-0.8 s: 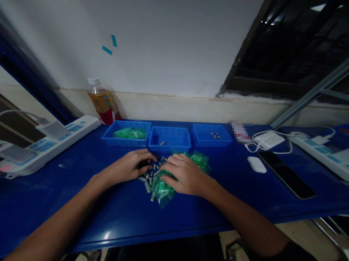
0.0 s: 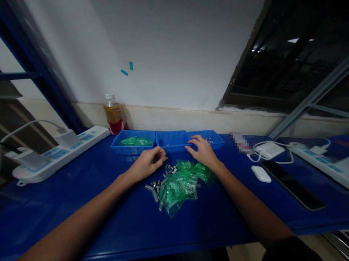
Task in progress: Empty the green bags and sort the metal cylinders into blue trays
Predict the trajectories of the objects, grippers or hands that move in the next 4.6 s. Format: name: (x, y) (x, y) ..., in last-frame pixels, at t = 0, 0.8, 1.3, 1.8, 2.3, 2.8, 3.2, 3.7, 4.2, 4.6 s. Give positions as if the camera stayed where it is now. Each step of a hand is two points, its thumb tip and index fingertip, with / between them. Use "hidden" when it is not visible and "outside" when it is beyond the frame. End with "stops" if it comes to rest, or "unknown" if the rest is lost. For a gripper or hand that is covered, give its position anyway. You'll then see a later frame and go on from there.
left hand: (167, 158)/(165, 158) (162, 143)/(162, 142) (173, 156)/(175, 159) (170, 156)/(170, 163) (164, 165)/(167, 166) (173, 164)/(171, 162) (166, 168)/(167, 166) (173, 162)/(169, 157) (165, 175)/(163, 174) (166, 169)/(165, 168)
right hand: (186, 147)/(187, 144) (187, 152)/(187, 149) (177, 163)/(174, 159) (184, 155)/(187, 160) (196, 147)/(196, 147) (177, 164)/(178, 164) (203, 143)/(204, 139) (175, 168)/(173, 166) (202, 144)/(203, 147) (189, 150)/(190, 152)

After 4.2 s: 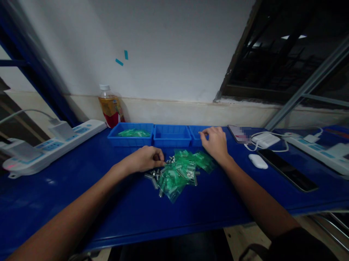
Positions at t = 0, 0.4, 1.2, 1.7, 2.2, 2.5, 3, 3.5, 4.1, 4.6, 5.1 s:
left hand: (164, 164)/(162, 163) (164, 158)/(164, 158) (164, 161)/(166, 159) (166, 154)/(164, 155) (164, 155)/(171, 151) (166, 158)/(164, 155) (173, 151)/(168, 156) (171, 162)/(172, 159) (168, 159)/(170, 157) (169, 160)/(169, 156) (172, 159)/(171, 155)
right hand: (200, 133)/(201, 136) (187, 137)/(189, 141) (171, 155)/(171, 153) (170, 157)/(170, 151) (192, 135)/(194, 139) (199, 132)/(200, 134) (171, 157)/(171, 154) (198, 132)/(199, 135) (189, 136)/(191, 139) (178, 145)/(181, 147) (174, 152)/(175, 151)

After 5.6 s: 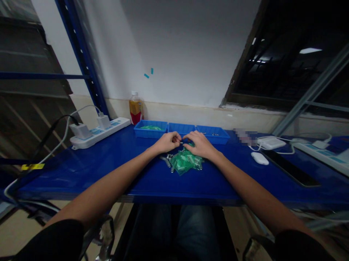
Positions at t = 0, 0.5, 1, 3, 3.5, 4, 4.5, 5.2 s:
left hand: (178, 144)/(181, 141) (177, 147)/(177, 145) (164, 153)/(169, 153) (177, 153)/(180, 150) (177, 153)/(179, 151) (181, 138)/(179, 143) (184, 137)/(182, 145) (180, 137)/(182, 139)
right hand: (184, 146)/(184, 141) (190, 133)/(191, 136) (209, 130)/(210, 133) unknown

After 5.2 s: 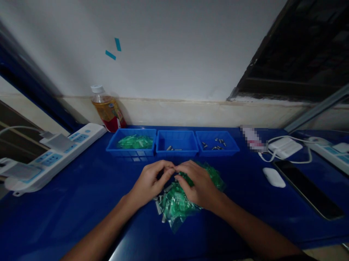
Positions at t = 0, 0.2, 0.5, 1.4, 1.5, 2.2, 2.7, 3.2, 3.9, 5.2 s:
left hand: (174, 171)/(176, 171) (174, 171)/(177, 169) (172, 175)/(177, 172) (171, 175)/(179, 172) (171, 176)/(175, 173) (169, 174)/(170, 173) (179, 185)/(186, 182) (168, 173)/(172, 171) (169, 175)/(175, 174) (177, 178)/(180, 171)
right hand: (177, 177)/(173, 173) (184, 168)/(179, 168) (204, 148)/(205, 143) (186, 177)/(186, 177) (186, 177)/(186, 177) (181, 182)/(180, 179) (193, 181)/(194, 182) (194, 178)/(195, 180) (196, 171)/(194, 167) (184, 171)/(183, 173)

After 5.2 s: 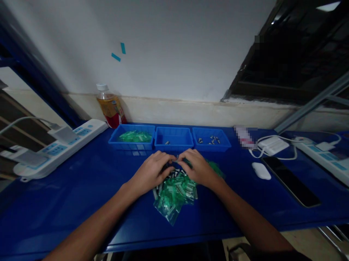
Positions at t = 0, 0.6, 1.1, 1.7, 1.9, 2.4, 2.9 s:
long silver metal cylinder: (177, 159) (180, 143) stops
long silver metal cylinder: hidden (160, 175) (160, 175) (161, 174) (161, 173) (165, 166) (169, 169)
left hand: (173, 168)/(176, 162) (163, 157)/(164, 161) (157, 169)/(162, 169) (159, 177)/(161, 173) (159, 171)/(161, 172) (162, 167)/(161, 168) (159, 165)/(164, 163)
right hand: (180, 162)/(179, 163) (181, 146)/(182, 146) (177, 137)/(179, 140) (185, 159)/(184, 161) (176, 168)/(175, 170) (171, 174)/(169, 168) (171, 170)/(169, 169)

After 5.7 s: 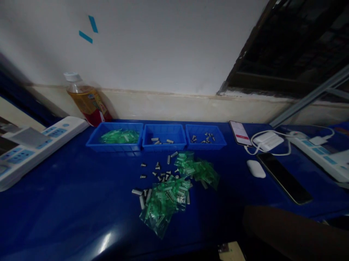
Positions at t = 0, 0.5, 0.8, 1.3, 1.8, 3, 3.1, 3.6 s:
short silver metal cylinder: hidden hidden hidden hidden hidden (157, 163) (157, 162) (205, 133)

